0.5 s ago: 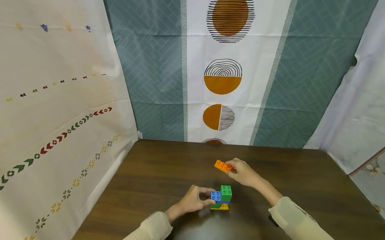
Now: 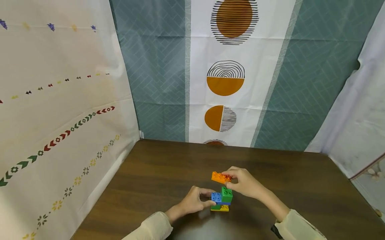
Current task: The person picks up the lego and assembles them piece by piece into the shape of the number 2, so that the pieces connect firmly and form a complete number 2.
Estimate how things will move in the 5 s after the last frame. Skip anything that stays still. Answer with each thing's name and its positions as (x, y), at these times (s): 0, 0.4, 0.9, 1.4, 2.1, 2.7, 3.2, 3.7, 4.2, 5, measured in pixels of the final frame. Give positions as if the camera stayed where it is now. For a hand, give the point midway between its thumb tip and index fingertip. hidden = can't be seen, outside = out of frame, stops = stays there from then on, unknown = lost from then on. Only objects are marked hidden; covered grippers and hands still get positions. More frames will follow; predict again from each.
orange lego brick: (221, 178) (222, 185) (223, 187) (222, 188) (222, 190) stops
right hand: (222, 180) (223, 186) (223, 188) (223, 189) (223, 191) stops

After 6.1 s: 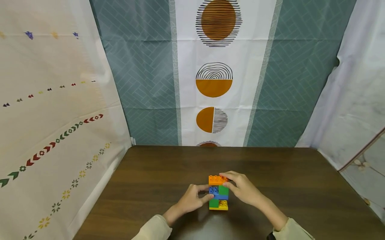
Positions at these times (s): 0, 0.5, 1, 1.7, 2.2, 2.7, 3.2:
orange lego brick: (218, 180) (221, 162) (220, 161) (217, 160) (217, 163) (216, 173) (214, 175)
yellow, green and blue lego stack: (219, 197) (219, 182) (218, 182) (216, 178) (217, 179) (217, 187) (215, 189)
left hand: (213, 191) (211, 187) (211, 185) (210, 183) (211, 183) (211, 192) (209, 195)
right hand: (219, 180) (224, 161) (222, 160) (219, 169) (218, 171) (217, 180) (215, 183)

